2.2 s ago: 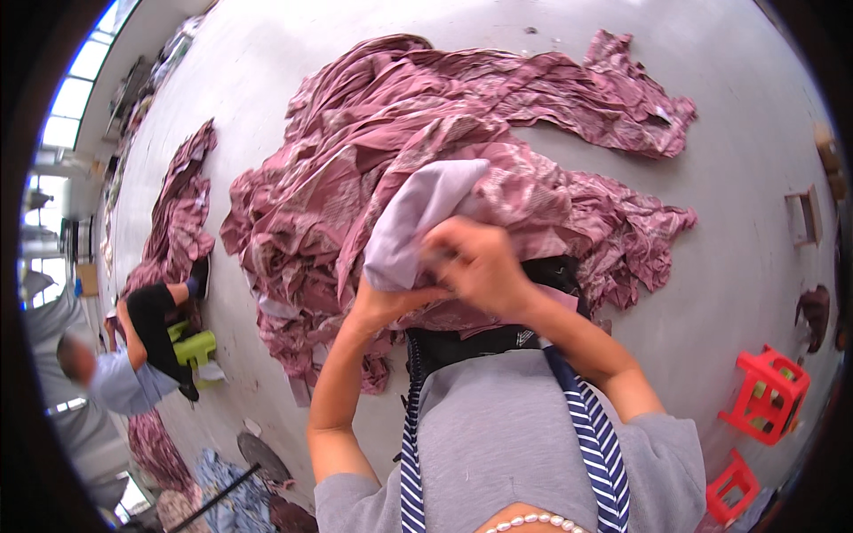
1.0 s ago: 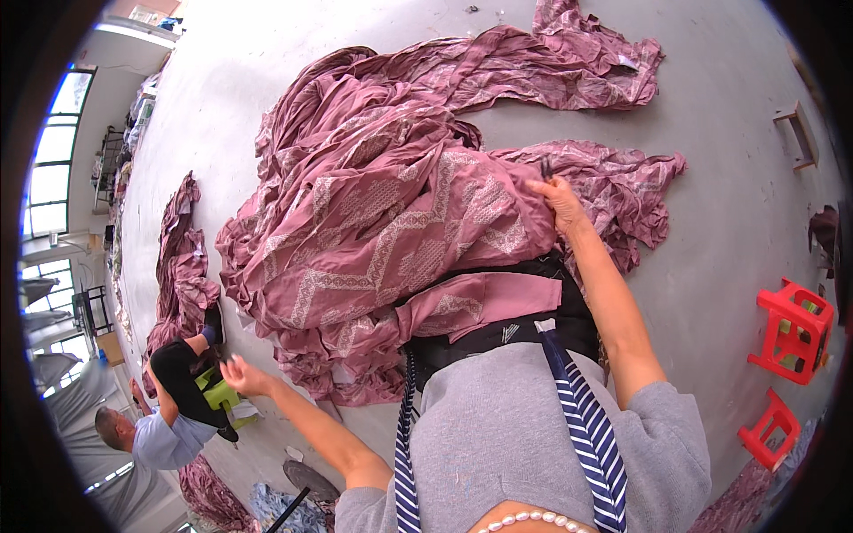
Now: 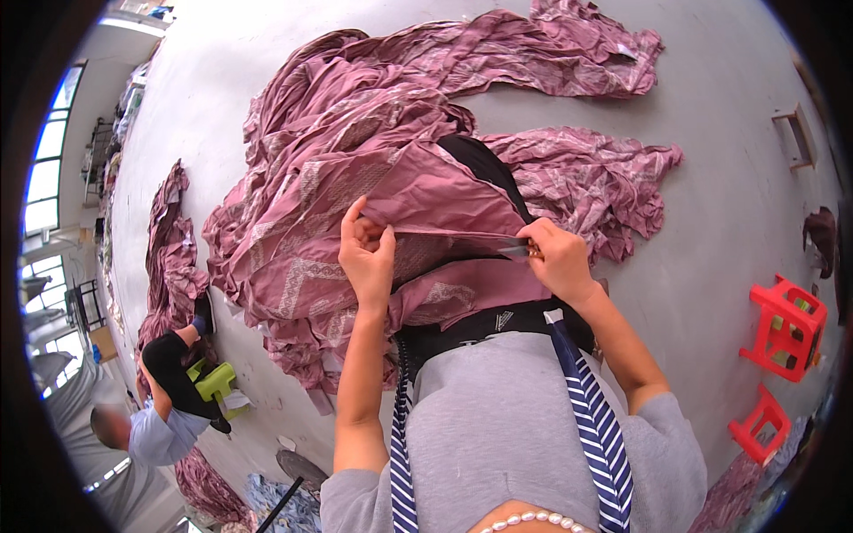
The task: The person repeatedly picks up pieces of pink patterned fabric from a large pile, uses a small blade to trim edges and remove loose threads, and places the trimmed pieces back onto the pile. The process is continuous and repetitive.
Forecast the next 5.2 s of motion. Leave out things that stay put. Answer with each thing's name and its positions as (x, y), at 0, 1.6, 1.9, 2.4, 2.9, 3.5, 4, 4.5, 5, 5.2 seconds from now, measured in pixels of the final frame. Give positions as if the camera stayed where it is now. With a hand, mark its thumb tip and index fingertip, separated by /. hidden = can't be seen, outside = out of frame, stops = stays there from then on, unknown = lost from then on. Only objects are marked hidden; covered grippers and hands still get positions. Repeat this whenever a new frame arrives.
small black thread snips: (517, 248) hidden (488, 246) (510, 236) (547, 210) (531, 221) (514, 232) stops
pink patterned garment: (400, 233) (402, 253) (395, 250) (386, 253) (397, 253) (391, 250) (388, 249) (383, 250) stops
left hand: (392, 229)/(366, 202) (471, 236)/(483, 226) (463, 228)/(462, 212) (465, 232)/(469, 224) (466, 218)/(479, 223) (459, 222)/(478, 221) (466, 222)/(483, 223) (469, 222)/(482, 231) stops
right hand: (532, 248)/(525, 236) (533, 223)/(537, 212) (485, 255)/(494, 237) (495, 235)/(495, 231) (518, 222)/(510, 221) (529, 234)/(538, 213) (512, 246)/(524, 226) (508, 251)/(524, 226) (508, 253)/(524, 225) (514, 242)/(530, 219)

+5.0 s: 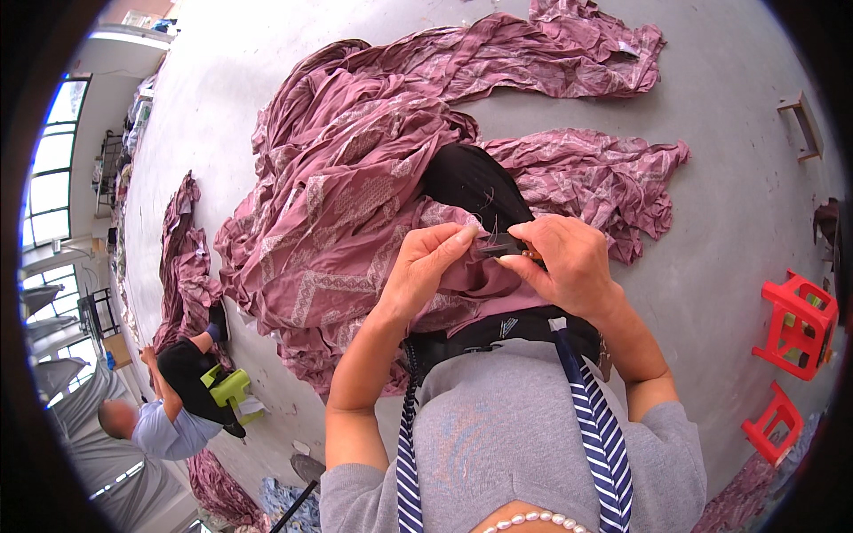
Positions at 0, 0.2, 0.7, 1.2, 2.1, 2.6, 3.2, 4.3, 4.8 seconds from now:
small black thread snips: (507, 247) (509, 243) (569, 228) (556, 257) (477, 244) (450, 292) (448, 277) (431, 269) (421, 282)
pink patterned garment: (386, 264) (384, 266) (304, 273) (354, 285) (315, 273) (315, 276) (308, 280) stops
left hand: (469, 231)/(483, 244) (468, 231)/(483, 243) (167, 334)/(158, 334) (502, 279)/(496, 245) (395, 281)/(395, 266) (374, 312)/(368, 307) (367, 301)/(357, 303) (379, 294)/(370, 293) (398, 286)/(387, 279)
right hand: (506, 262)/(521, 234) (512, 251)/(527, 228) (566, 233)/(568, 222) (540, 267)/(543, 264) (445, 266)/(443, 243) (456, 279)/(445, 271) (417, 294)/(418, 281) (428, 278)/(436, 263) (426, 294)/(430, 271)

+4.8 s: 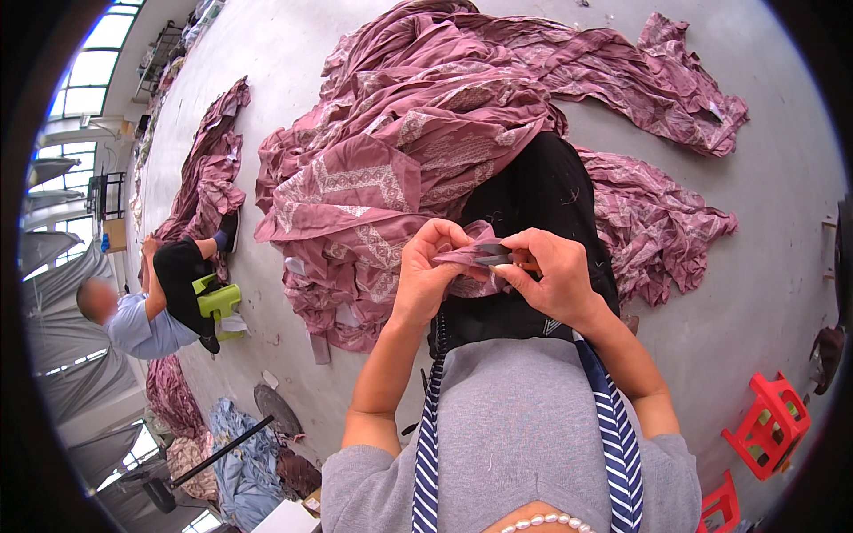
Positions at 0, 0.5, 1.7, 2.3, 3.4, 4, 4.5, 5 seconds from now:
small black thread snips: (497, 255) (497, 260) (539, 218) (526, 202) (561, 166) (507, 271) (525, 270) (513, 261)
left hand: (471, 251)/(461, 240) (491, 264)/(483, 229) (493, 268)/(485, 192) (452, 194)/(439, 167) (449, 236)/(446, 235) (465, 223)/(457, 228) (446, 212)/(434, 223) (459, 227)/(453, 238)
right hand: (498, 268)/(510, 246) (500, 272)/(512, 254) (540, 233)/(551, 221) (508, 220)/(512, 221) (540, 171)/(541, 183) (504, 260)/(496, 236) (529, 264)/(519, 252) (521, 248)/(514, 239)

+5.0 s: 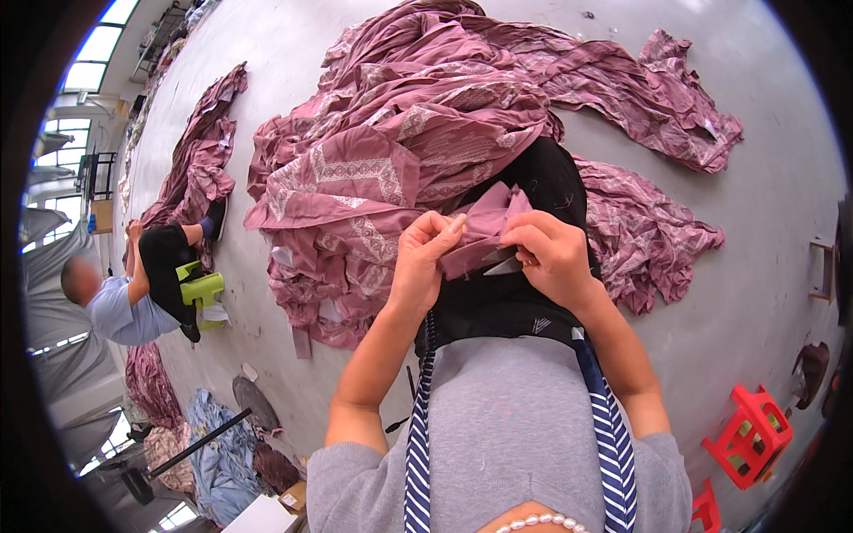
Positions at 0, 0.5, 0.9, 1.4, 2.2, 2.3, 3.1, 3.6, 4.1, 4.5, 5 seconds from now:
small black thread snips: (507, 261) (493, 309) (478, 246) (516, 209) (526, 204) (523, 205) (499, 238) (491, 236) (493, 231) hidden hidden
pink patterned garment: (373, 203) (367, 202) (359, 202) (361, 208) (371, 203) (371, 203) (371, 200) (369, 201) (369, 202) (361, 219) (359, 162)
left hand: (454, 224)/(447, 235) (440, 212)/(429, 226) (457, 261)/(446, 246) (419, 257)/(429, 254) (449, 236)/(463, 233) (450, 231)/(465, 228) (451, 222)/(465, 232) (450, 221)/(464, 229) (451, 228)/(461, 230) (255, 235)/(262, 227) (419, 185)/(438, 136)
right hand: (515, 248)/(509, 239) (500, 281)/(490, 268) (477, 260)/(472, 240) (495, 223)/(504, 218) (505, 214)/(513, 212) (505, 210)/(518, 202) (493, 251)/(512, 233) (485, 249)/(503, 229) (493, 239)/(510, 221) (597, 186)/(601, 180) (581, 201)/(583, 200)

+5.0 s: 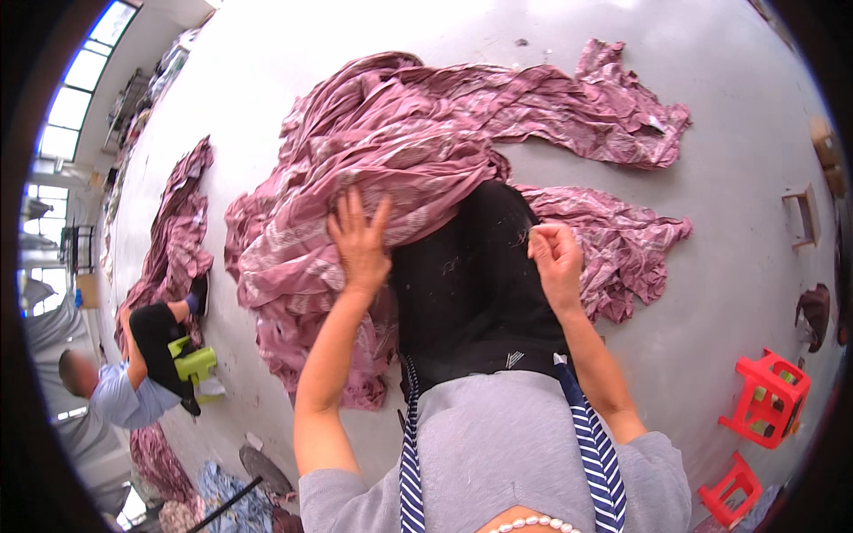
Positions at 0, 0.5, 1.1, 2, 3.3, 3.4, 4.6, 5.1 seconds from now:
small black thread snips: hidden hidden hidden (785, 245) (454, 207) (449, 208) (473, 225) (466, 211)
pink patterned garment: (320, 233) (330, 210) (341, 189) (335, 189) (259, 268) stops
pink patterned garment: (616, 243) (616, 243) (600, 242) (648, 242) (514, 250) (514, 251) (463, 266) (452, 263)
large pile of pink garments: (373, 153) (371, 160) (375, 152) (374, 152) (308, 199) stops
left hand: (380, 244)/(389, 197) (282, 253)/(271, 243) (267, 196)/(259, 183) (270, 212)/(261, 198) (418, 300)/(403, 264) (421, 299)/(410, 265) (400, 285)/(396, 278) (371, 242)/(365, 240)
right hand: (530, 234)/(533, 233) (595, 243)/(591, 250) (617, 273)/(615, 287) (777, 229)/(768, 214) (433, 221)/(439, 232) (429, 221)/(435, 233) (463, 230)/(468, 223) (455, 230)/(458, 233)

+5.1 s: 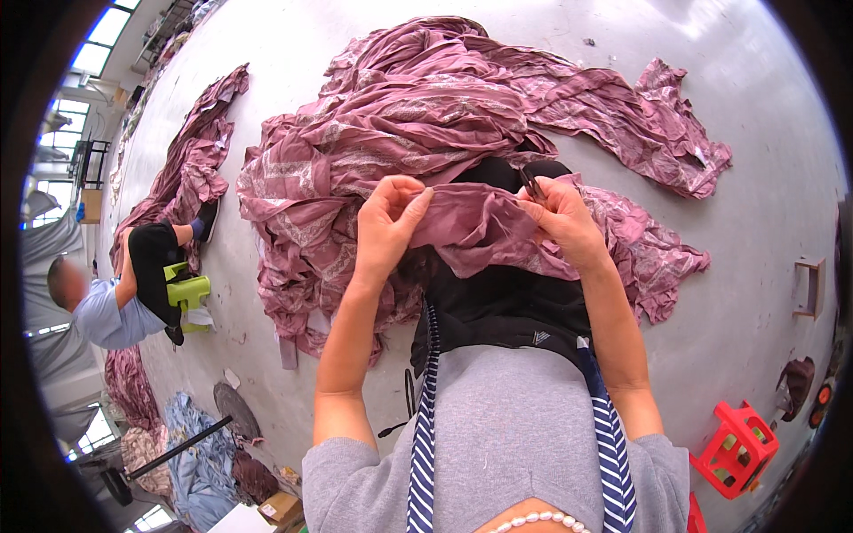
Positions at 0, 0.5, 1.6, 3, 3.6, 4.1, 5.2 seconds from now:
small black thread snips: (532, 187) (523, 187) (507, 205) (523, 200) (536, 196) (517, 214) (522, 203)
left hand: (426, 194)/(420, 191) (491, 218)/(490, 192) (488, 217)/(498, 211) (471, 216)/(467, 219) (487, 230)/(485, 210) (478, 227)/(482, 215) (485, 238)/(485, 224)
right hand: (517, 202)/(518, 205) (513, 204)/(510, 204) (505, 218)/(524, 197) (503, 210)/(507, 197) (518, 203)/(522, 191) (516, 224)/(529, 204) (514, 214)/(526, 196)

